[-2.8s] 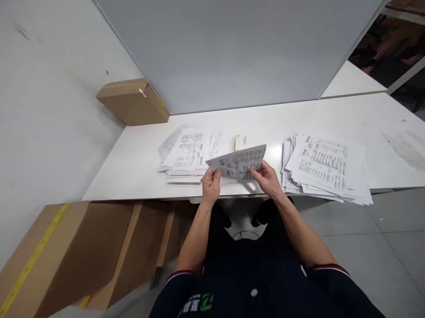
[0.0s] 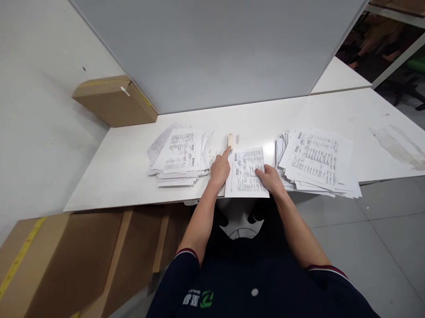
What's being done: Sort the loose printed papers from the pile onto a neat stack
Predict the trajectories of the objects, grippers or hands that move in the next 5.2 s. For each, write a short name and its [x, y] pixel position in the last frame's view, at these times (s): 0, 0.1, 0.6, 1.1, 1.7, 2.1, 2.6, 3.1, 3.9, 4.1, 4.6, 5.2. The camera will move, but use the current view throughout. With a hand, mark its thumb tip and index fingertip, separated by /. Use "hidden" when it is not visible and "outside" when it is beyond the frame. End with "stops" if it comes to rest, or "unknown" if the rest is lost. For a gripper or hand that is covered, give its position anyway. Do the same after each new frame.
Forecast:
printed paper set with tables: [246, 172] [247, 172] [254, 181] [320, 163] [322, 166] stops
printed paper set with bold heading: [180, 151] [180, 151] [180, 151] [179, 150] [195, 156] [223, 163] [229, 185] [231, 187] [234, 166] [235, 162] [236, 167] [233, 173]
left hand: [229, 157]/[229, 148] [229, 157]/[229, 148] [225, 160]/[222, 148] [192, 173]/[194, 160] [202, 178]/[204, 173] [217, 186]/[219, 186] [228, 196]/[226, 189] [210, 185]/[206, 179] [216, 170]/[212, 161] [217, 170]/[215, 164] [217, 172]/[198, 157] [221, 177]/[223, 173]
right hand: [257, 170]/[255, 170] [257, 170]/[255, 170] [265, 175]/[263, 173] [335, 158]/[350, 153] [245, 174]/[239, 176] [242, 167]/[234, 178] [238, 181]/[240, 184] [242, 191]/[245, 191] [248, 168]/[246, 162] [247, 169]/[245, 161] [256, 164]/[250, 166] [254, 167]/[249, 170]

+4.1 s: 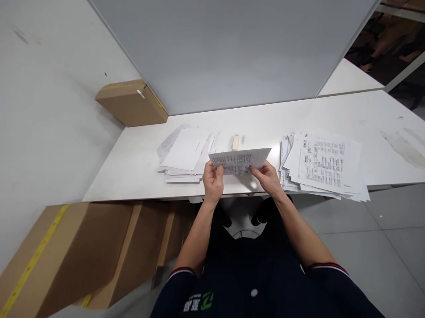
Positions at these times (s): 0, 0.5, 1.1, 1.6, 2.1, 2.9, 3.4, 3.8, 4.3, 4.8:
printed paper set with bold heading: [239, 162] [240, 166] [236, 173] [242, 174] [248, 188] [249, 171] [254, 173] [305, 165] [301, 161] [301, 161]
mostly blank white sheet: [185, 149] [185, 149] [185, 149] [185, 149] [185, 149] [185, 149] [185, 149] [184, 150] [194, 151] [249, 167]
printed sheet with dense tables: hidden hidden hidden hidden hidden hidden hidden hidden [183, 147] [192, 150]
left hand: [222, 168]/[221, 162] [222, 170]/[205, 155] [226, 176]/[227, 172] [218, 171]/[217, 164] [230, 172]/[232, 172] [234, 158]/[231, 149] unknown
right hand: [251, 168]/[250, 161] [260, 163]/[254, 165] [258, 166]/[253, 170] [257, 171]/[255, 173] [259, 180]/[259, 182] [262, 169]/[265, 174] [267, 171]/[268, 173] [334, 160]/[341, 158] [265, 173]/[264, 167] [256, 169]/[255, 169]

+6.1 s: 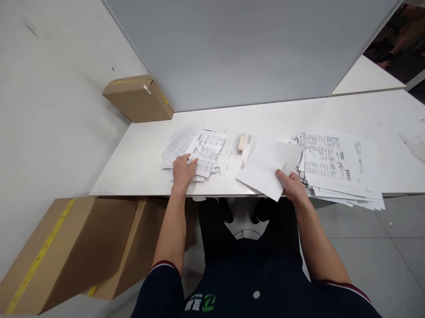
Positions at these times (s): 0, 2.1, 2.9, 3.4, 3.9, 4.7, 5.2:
printed sheet with dense tables: [207, 152] [187, 143] [255, 168] [252, 160] [255, 161] stops
left hand: [198, 160]/[193, 157] [175, 153]/[180, 156] [238, 178]/[234, 174] [232, 165]/[232, 159] [234, 166]/[235, 162] [233, 166]/[230, 177] [231, 166]/[234, 165]
right hand: [277, 171]/[274, 170] [276, 172]/[274, 171] [269, 181]/[266, 176] [265, 170]/[262, 161] stops

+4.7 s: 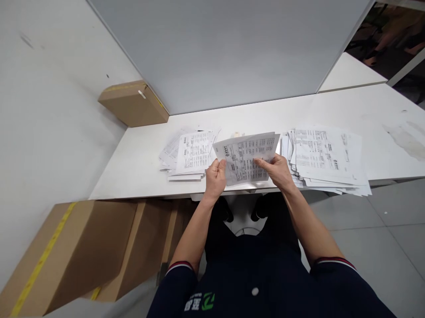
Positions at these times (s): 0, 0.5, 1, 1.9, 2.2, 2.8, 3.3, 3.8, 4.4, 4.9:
printed sheet with dense tables: [246, 158] [246, 158] [249, 155] [252, 167] [252, 169] [254, 170] [253, 166] [254, 168] [314, 151] [313, 153]
left hand: [226, 162]/[224, 172] [225, 162]/[228, 161] [228, 165]/[218, 155] [226, 164]/[229, 164] [229, 165]/[231, 163] [226, 157]/[229, 149] [228, 152]/[240, 146] [227, 156]/[236, 147] [210, 166]/[200, 154] [198, 163]/[202, 167]
right hand: [257, 161]/[256, 156] [258, 163]/[256, 157] [265, 148]/[261, 152] [260, 158]/[263, 161] [259, 159]/[260, 163] [263, 171]/[261, 172] [262, 167]/[261, 168] [262, 168]/[261, 169] [326, 153]/[324, 152] [273, 163]/[274, 160]

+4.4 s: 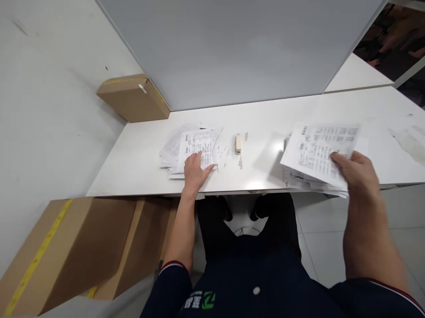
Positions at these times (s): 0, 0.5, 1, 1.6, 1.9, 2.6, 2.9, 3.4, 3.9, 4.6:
printed sheet with text columns: [197, 147] [196, 149] [240, 173] [241, 175] [245, 174] hidden hidden hidden hidden hidden
printed sheet with boxed form: hidden hidden [191, 149] [196, 149] [206, 156] [246, 167] [247, 162] [239, 161] [241, 171] [255, 176]
left hand: [212, 165]/[202, 152] [200, 162]/[204, 165] [229, 191]/[233, 190] [190, 155]/[179, 152] [196, 153]/[195, 151] [229, 166]/[226, 158] [227, 162]/[228, 159] [223, 160]/[225, 156] [230, 172]/[231, 169] [228, 159]/[229, 150]
right hand: [332, 155]/[330, 154] [278, 164]/[278, 161] [243, 176]/[240, 173] [247, 180]/[245, 176] [249, 176]/[246, 175] [256, 178]/[252, 174] [258, 167]/[254, 161] [258, 166]/[254, 165] [262, 169]/[260, 173] [260, 180]/[259, 179]

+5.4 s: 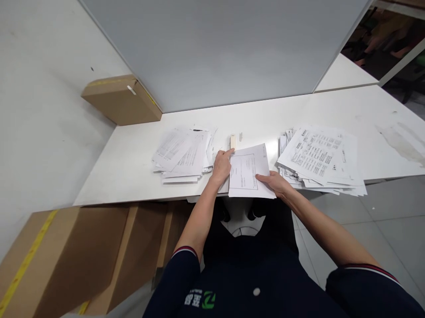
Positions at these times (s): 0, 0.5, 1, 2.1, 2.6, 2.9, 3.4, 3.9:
printed sheet with boxed form: [250, 172] [304, 155] [315, 153] stops
faintly printed sheet: [171, 148] [171, 148] [174, 150] [241, 177] [240, 180] [249, 182] hidden hidden
faintly printed sheet: hidden hidden hidden [176, 148] [180, 152] [225, 174] [241, 179] [238, 159]
left hand: [228, 158]/[235, 149] [207, 157]/[208, 149] [177, 162]/[176, 161] [176, 163]/[178, 161] [184, 163]/[185, 164] [237, 188]/[237, 191] [227, 174]/[218, 163] [220, 163]/[221, 162]
right hand: [256, 176]/[256, 175] [307, 164]/[308, 161] unknown

